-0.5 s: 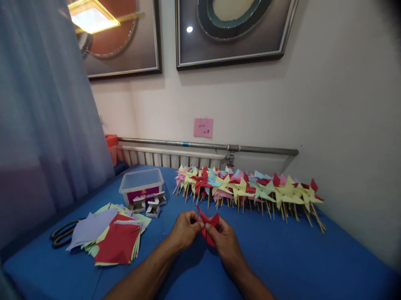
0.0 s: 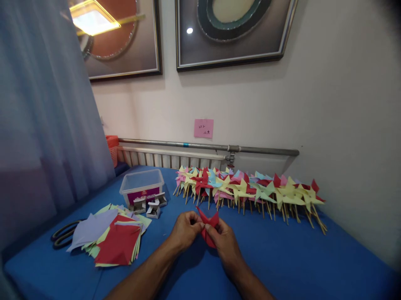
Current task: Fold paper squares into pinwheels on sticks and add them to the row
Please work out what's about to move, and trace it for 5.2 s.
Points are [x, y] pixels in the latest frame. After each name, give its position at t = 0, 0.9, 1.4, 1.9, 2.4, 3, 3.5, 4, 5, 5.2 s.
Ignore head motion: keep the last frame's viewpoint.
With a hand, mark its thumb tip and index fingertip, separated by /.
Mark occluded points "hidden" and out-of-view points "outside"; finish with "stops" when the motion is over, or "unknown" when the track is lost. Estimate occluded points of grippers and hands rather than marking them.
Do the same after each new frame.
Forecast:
red paper pinwheel: [208, 226] [208, 223] [208, 227] [208, 226] [214, 221] stops
left hand: [203, 224]/[200, 226] [163, 181]/[164, 183] unknown
right hand: [203, 222]/[203, 222] [207, 221]/[207, 220] [206, 223]/[206, 223] [205, 221]/[208, 220] [211, 219]/[212, 217] [210, 218]/[214, 218] [211, 218]/[214, 217] [211, 218]/[214, 218] [213, 216]/[216, 216] [213, 216]/[217, 215]

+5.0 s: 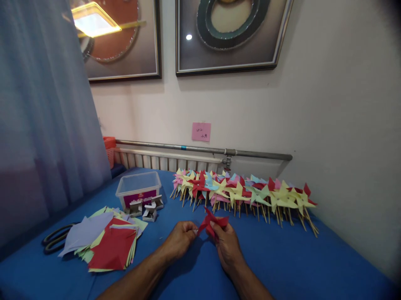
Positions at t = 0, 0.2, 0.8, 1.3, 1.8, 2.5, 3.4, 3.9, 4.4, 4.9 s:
red paper pinwheel: [212, 223] [212, 223] [214, 221] [207, 207] [199, 199] [204, 198] [251, 195] stops
wooden stick: [196, 230] [196, 230] [202, 233] [199, 222] [196, 218] [201, 219] [249, 212] [250, 212] [248, 215] [248, 215]
left hand: [202, 229]/[197, 236] [202, 230]/[196, 237] [197, 236]/[196, 242] [198, 231]/[195, 235] [197, 225]/[194, 230] [199, 226]/[196, 231] [196, 230]/[194, 236] [197, 233]/[195, 238] [181, 214]/[182, 220] [173, 223]/[176, 226]
right hand: [209, 219]/[213, 218] [209, 219]/[213, 217] [212, 218]/[214, 217] [226, 211]/[218, 214] [195, 234]/[196, 239] [200, 231]/[199, 236] [250, 220]/[247, 223] [251, 221]/[247, 225] [251, 217]/[251, 219] [204, 230]/[203, 236]

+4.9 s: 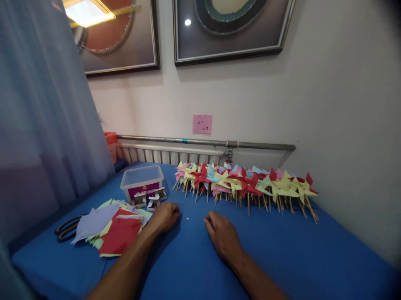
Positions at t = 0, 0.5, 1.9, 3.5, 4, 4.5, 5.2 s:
red paper square: [121, 233] [121, 233] [180, 207] [204, 215] [203, 220] stops
left hand: [177, 214]/[179, 216] [185, 217]/[187, 219] [176, 201]/[175, 209] [200, 208]/[196, 212] [197, 207]/[193, 209] stops
right hand: [206, 219]/[206, 225] [206, 220]/[207, 226] [203, 211]/[201, 210] unknown

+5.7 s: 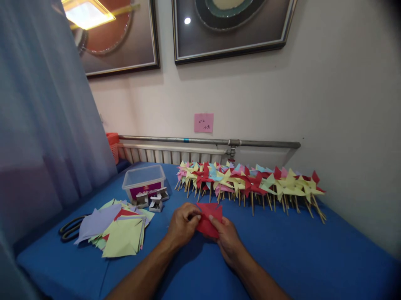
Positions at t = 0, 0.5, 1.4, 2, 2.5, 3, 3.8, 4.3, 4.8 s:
red paper square: [208, 220] [208, 220] [205, 221] [205, 222] [205, 224] [205, 225] [206, 224] [206, 226] [207, 229]
left hand: [198, 216]/[203, 218] [200, 218]/[204, 221] [204, 217]/[196, 220] [204, 217]/[197, 221] [203, 218]/[198, 221] [205, 218]/[196, 221] [206, 218]/[197, 222] [207, 220]/[198, 223] [208, 225]/[199, 226]

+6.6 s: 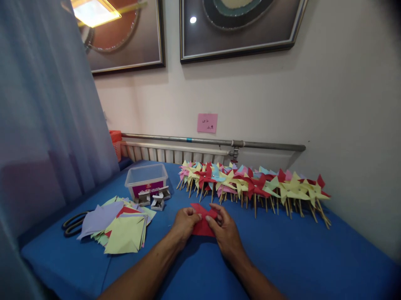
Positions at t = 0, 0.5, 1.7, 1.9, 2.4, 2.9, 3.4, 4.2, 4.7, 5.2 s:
red paper square: [203, 220] [205, 221] [204, 222] [204, 222] [194, 213] [195, 213] [200, 210] [200, 213] [204, 217] [219, 209]
left hand: [204, 215]/[196, 218] [208, 216]/[198, 219] [206, 218]/[202, 219] [206, 220]/[201, 220] [194, 207]/[186, 211] [196, 208]/[189, 212] [201, 211]/[196, 215] [203, 213]/[197, 216] [205, 216]/[198, 219] [189, 207]/[188, 213]
right hand: [207, 215]/[207, 206] [208, 212]/[210, 205] [206, 215]/[209, 207] [206, 215]/[208, 207] [201, 228]/[197, 214] [202, 226]/[198, 221] [205, 215]/[205, 222] [203, 215]/[205, 210] [203, 216]/[207, 212] [219, 208]/[221, 205]

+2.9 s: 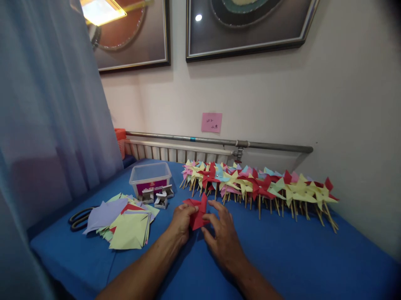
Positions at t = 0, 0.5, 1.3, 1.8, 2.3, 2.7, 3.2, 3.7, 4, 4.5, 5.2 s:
red paper square: [199, 212] [203, 210] [204, 212] [208, 216] [223, 209] [224, 211] [223, 210] [223, 210] [222, 211] [220, 212] [214, 213]
small metal thumbtack: hidden hidden hidden hidden [195, 219] hidden hidden hidden hidden hidden [207, 216]
left hand: [200, 208]/[192, 211] [205, 210]/[199, 214] [206, 213]/[201, 215] [208, 216]/[201, 218] [192, 206]/[191, 212] [192, 218]/[195, 220] [191, 215]/[192, 217] [194, 214]/[194, 217] [191, 209]/[192, 214] [189, 213]/[192, 216] [209, 216]/[207, 218]
right hand: [206, 225]/[201, 220] [209, 214]/[208, 221] [206, 214]/[208, 210] [207, 215]/[210, 212] [223, 208]/[225, 205] [224, 209]/[226, 207] [224, 209]/[225, 208] [224, 209]/[226, 207] [223, 210]/[225, 207] [220, 211]/[222, 208] [212, 213]/[214, 208]

